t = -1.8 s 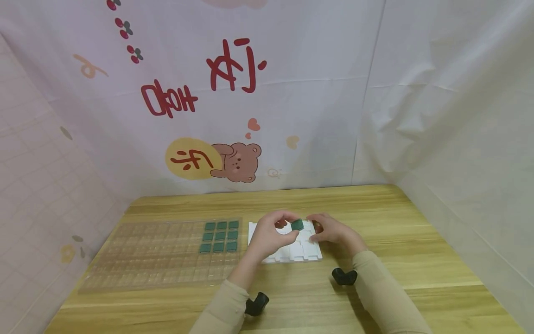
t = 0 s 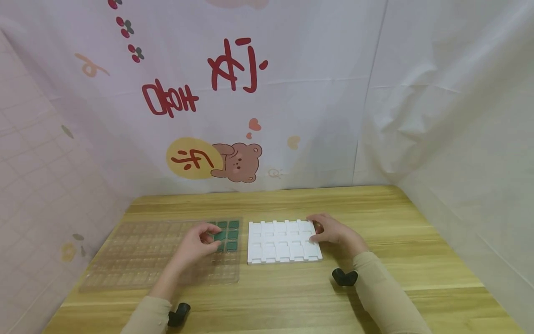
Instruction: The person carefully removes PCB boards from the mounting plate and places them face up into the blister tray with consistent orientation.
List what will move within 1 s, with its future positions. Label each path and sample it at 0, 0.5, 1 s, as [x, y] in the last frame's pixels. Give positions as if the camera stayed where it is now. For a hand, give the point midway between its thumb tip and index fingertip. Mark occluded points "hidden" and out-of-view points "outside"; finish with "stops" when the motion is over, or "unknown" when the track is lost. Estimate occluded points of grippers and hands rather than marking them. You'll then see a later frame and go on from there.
small green PCB board: [220, 236] [206, 249] [202, 257]
left hand: [220, 240] [206, 252] [202, 260]

